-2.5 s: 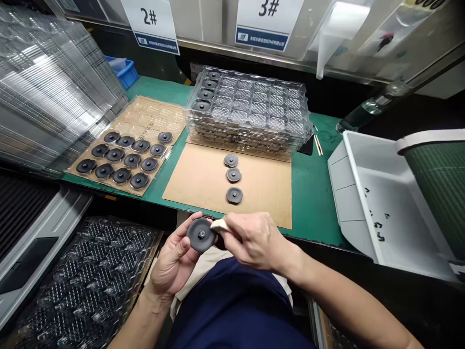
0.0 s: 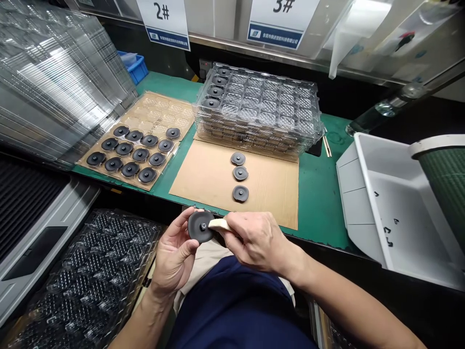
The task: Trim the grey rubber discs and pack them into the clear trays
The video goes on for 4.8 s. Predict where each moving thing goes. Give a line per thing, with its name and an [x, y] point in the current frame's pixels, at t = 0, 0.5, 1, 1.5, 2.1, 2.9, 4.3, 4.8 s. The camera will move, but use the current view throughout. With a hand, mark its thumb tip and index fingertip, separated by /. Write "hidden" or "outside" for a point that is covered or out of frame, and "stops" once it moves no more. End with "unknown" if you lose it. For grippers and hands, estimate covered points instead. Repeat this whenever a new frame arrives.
grey rubber disc: [202, 226] [218, 235] [227, 226] [234, 225] [251, 227] [240, 231] [214, 242] [144, 243]
cream trimming block: [218, 224] [240, 189] [273, 183] [273, 182] [274, 182] [275, 181] hidden hidden
left hand: [198, 236]/[191, 209] [210, 233]/[215, 210] [233, 227]/[227, 205] [243, 225]/[230, 203] [227, 208]/[252, 208] [233, 221]/[238, 216] [211, 239]/[210, 231] [139, 243]/[137, 243]
right hand: [226, 230]/[235, 238] [243, 194]/[243, 196] [274, 187]/[274, 190] [275, 186]/[276, 192] stops

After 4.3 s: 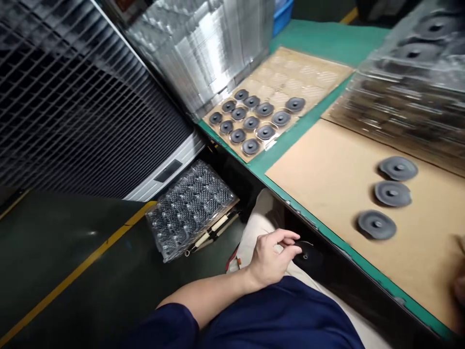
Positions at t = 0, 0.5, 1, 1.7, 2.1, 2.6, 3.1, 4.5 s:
grey rubber disc: [306, 256] [223, 200] [235, 199] [225, 192] stops
grey rubber disc: [376, 225] [376, 225] [376, 225] [382, 225] [370, 268] [387, 280] [384, 287] [351, 278]
cream trimming block: hidden hidden outside outside [399, 265] [430, 296] [436, 330] [420, 334]
left hand: [302, 249]/[303, 239] [220, 199]/[218, 198] [233, 195]/[233, 194] [390, 243]/[407, 211] [363, 284]/[403, 246] [405, 313]/[398, 255] [410, 322]/[401, 257] [361, 266]/[370, 254]

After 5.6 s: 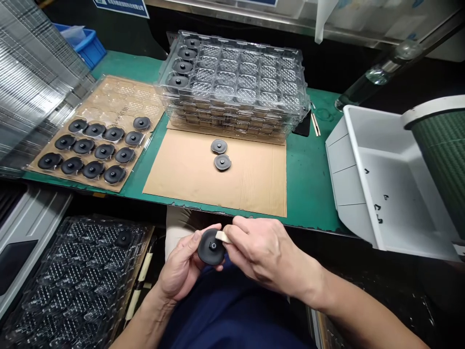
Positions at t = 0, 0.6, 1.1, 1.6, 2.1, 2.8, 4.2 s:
grey rubber disc: [212, 246] [206, 243] [212, 258] [209, 256] [208, 239] [204, 227] [192, 226]
cream trimming block: [223, 237] [219, 237] [206, 245] [201, 247] [212, 229] [212, 217] [205, 221]
left hand: [201, 231]/[218, 227] [195, 228]/[209, 222] [210, 233]/[221, 244] [208, 228]/[218, 234] [200, 220]/[215, 227] [192, 220]/[202, 208] [187, 238]/[179, 209]
right hand: [223, 242]/[229, 244] [223, 241]/[231, 246] [221, 242]/[213, 239] [217, 246]/[211, 238] [221, 236]/[221, 232] [217, 222]/[223, 226] [210, 226]/[221, 231]

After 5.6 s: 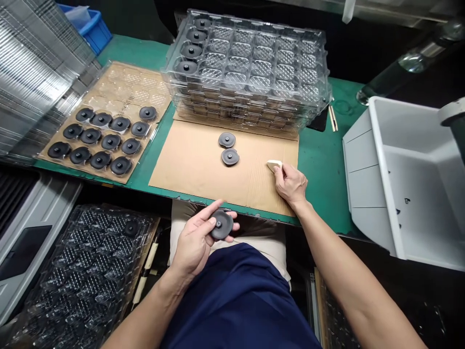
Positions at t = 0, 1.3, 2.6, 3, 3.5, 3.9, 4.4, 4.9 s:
grey rubber disc: [220, 224] [204, 221] [186, 235] [156, 178] [113, 105] [120, 107] [128, 108] [128, 108]
grey rubber disc: [230, 156] [230, 156] [230, 156] [230, 156] [230, 156] [230, 156] [228, 159] [236, 174]
left hand: [222, 217]/[224, 202] [171, 211]/[201, 201] [186, 243]/[194, 245] [137, 182]/[141, 184] [103, 97]/[94, 95] [114, 97]/[104, 93] [223, 156]/[219, 153] [242, 176]/[239, 177]
right hand: [277, 168]/[280, 177] [277, 169]/[280, 177] [276, 169]/[279, 178] [272, 172]/[277, 181] [272, 169]/[273, 178] [273, 169]/[275, 179] [273, 167]/[274, 177] [273, 175]/[268, 184]

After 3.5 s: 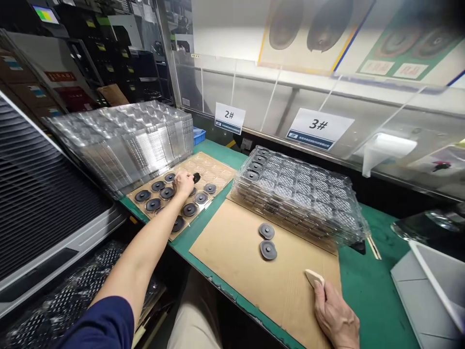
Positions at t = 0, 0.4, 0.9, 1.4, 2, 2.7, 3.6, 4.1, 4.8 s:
grey rubber disc: [268, 250] [268, 250] [267, 250] [277, 273] outside outside outside outside outside
cream trimming block: [315, 278] [314, 278] [314, 277] [320, 290] outside outside outside outside outside
left hand: [195, 174]/[190, 171] [199, 174]/[195, 170] [266, 247]/[262, 241] [288, 281]/[283, 280] outside/[282, 322] outside/[284, 330] [278, 343]/[278, 331] [277, 338]/[280, 337] [276, 334]/[285, 339]
right hand: [316, 282]/[316, 294] [317, 282]/[319, 296] [318, 280]/[317, 293] [323, 296]/[314, 303] outside outside outside outside outside

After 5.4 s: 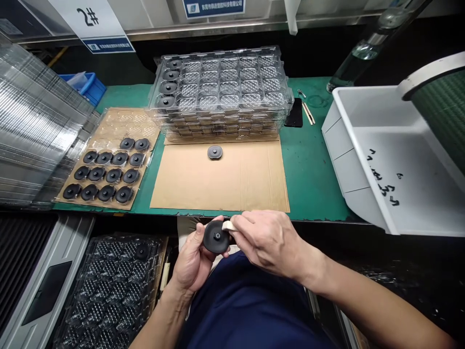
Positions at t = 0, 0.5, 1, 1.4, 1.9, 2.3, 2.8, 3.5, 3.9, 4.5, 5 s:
grey rubber disc: [217, 237] [210, 227] [215, 252] [200, 222] [199, 240] [184, 233] [192, 239] [195, 233] [200, 231] [204, 237] [205, 256]
cream trimming block: [230, 226] [222, 221] [207, 244] [215, 229] [195, 230] [203, 236] [200, 250] [214, 229] [215, 224] [211, 227] [207, 244]
left hand: [203, 222]/[221, 220] [198, 218]/[209, 213] [213, 226]/[224, 241] [193, 233]/[190, 207] [187, 228]/[200, 219] [182, 248]/[171, 218] [179, 246]/[186, 218] [178, 234]/[190, 214] [187, 233]/[195, 213] [190, 233]/[201, 217] [198, 236]/[212, 244]
right hand: [234, 233]/[240, 238] [227, 229]/[233, 233] [219, 243]/[218, 238] [221, 230]/[230, 238] [205, 236]/[212, 236] [207, 242]/[219, 251] [209, 249]/[221, 255] [220, 236]/[232, 245] [221, 233]/[232, 241] [215, 232]/[226, 240] [213, 249]/[222, 246]

